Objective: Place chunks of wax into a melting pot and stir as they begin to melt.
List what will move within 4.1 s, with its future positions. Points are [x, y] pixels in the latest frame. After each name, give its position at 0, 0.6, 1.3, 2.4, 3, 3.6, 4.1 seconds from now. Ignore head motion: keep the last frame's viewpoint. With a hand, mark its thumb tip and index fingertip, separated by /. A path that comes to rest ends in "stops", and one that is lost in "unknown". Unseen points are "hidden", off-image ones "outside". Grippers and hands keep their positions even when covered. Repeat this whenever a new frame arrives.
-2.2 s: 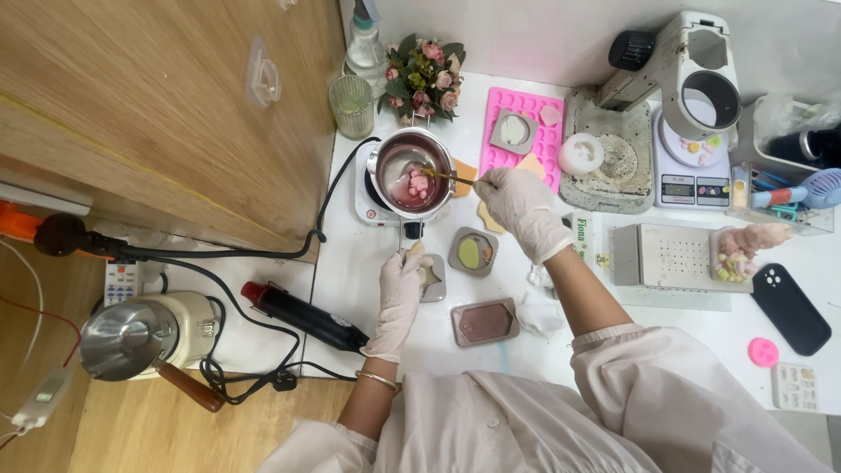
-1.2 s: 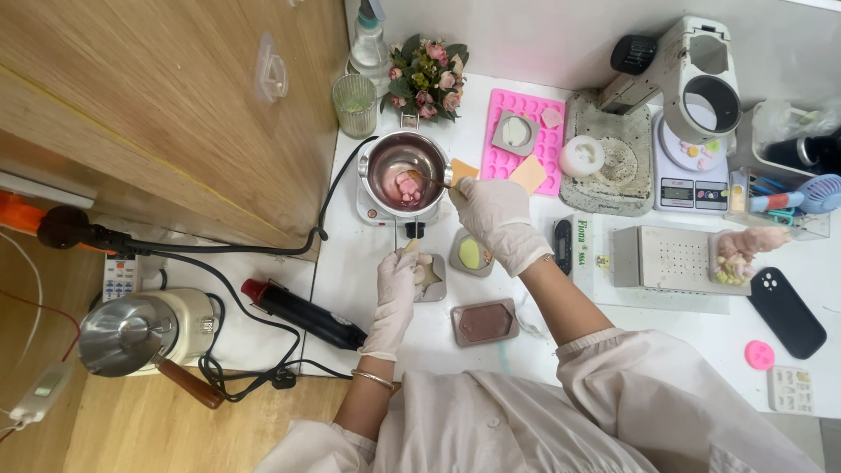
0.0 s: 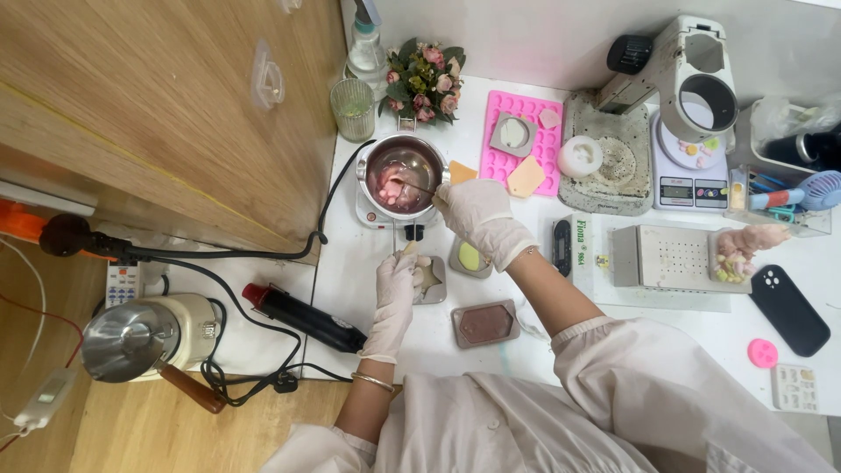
gold metal stirring spoon: [422, 189] [424, 186] [417, 170] [422, 184] [421, 169] [420, 171] [435, 167]
right hand: [440, 199]/[448, 200] [440, 192]/[448, 193] [436, 176]/[443, 176] [445, 187]/[450, 186] [453, 179]/[453, 179] [446, 181]/[453, 182] [452, 173]/[464, 173]

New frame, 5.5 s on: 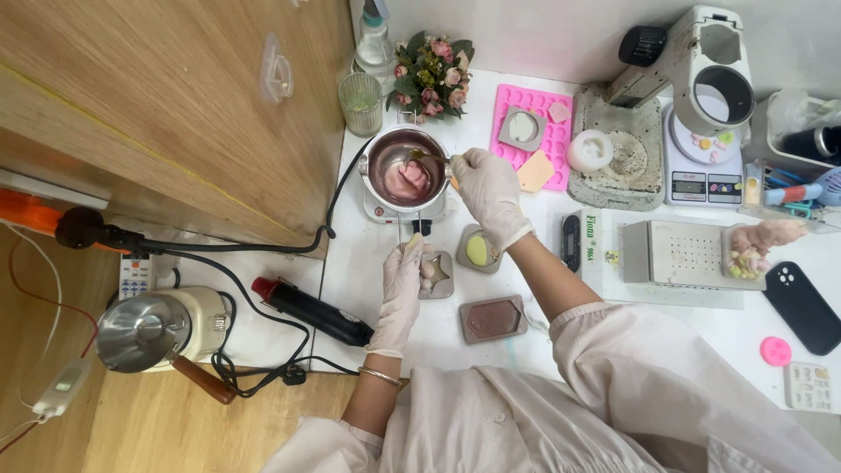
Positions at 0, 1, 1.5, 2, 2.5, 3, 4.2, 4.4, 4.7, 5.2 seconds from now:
gold metal stirring spoon: [439, 159] [428, 189] [430, 195] [418, 196] [442, 162] [427, 188] [434, 196] [431, 196] [430, 197] [420, 195]
pink wax chunks: [413, 175] [389, 192] [385, 189] [383, 180] [411, 177] [388, 189] [398, 200] [392, 196] [389, 190] [397, 170]
right hand: [455, 158]/[458, 167] [446, 184]/[452, 186] [443, 188]/[446, 201] [441, 186]/[445, 204] [455, 165]/[466, 172] [456, 185]/[460, 181] [448, 194]/[453, 199] [443, 191]/[456, 203] [441, 187]/[450, 199] [440, 187]/[441, 204]

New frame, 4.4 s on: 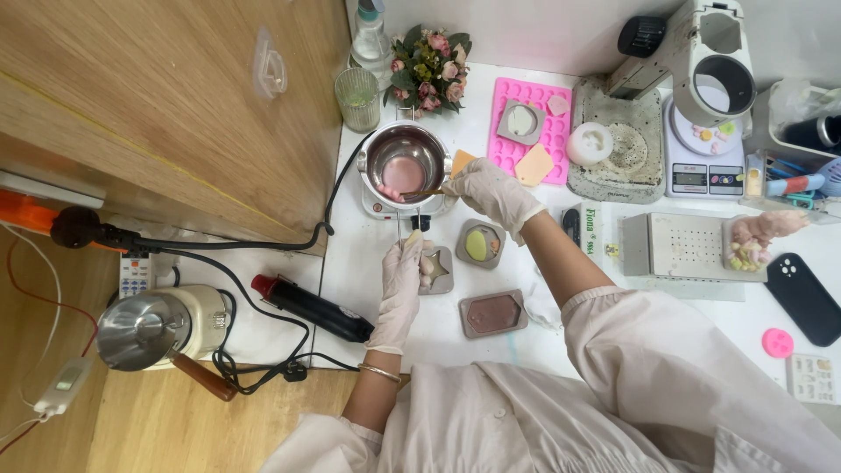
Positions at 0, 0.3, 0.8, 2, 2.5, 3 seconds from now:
gold metal stirring spoon: [430, 192] [429, 193] [419, 191] [433, 172] [432, 173] [415, 171]
pink wax chunks: [390, 192] [387, 186] [395, 166] [408, 169] [408, 176] [393, 177]
right hand: [442, 187]/[455, 199] [440, 183]/[449, 194] [438, 182]/[440, 199] [442, 180]/[453, 182] [442, 181]/[450, 184] [428, 179]/[434, 178]

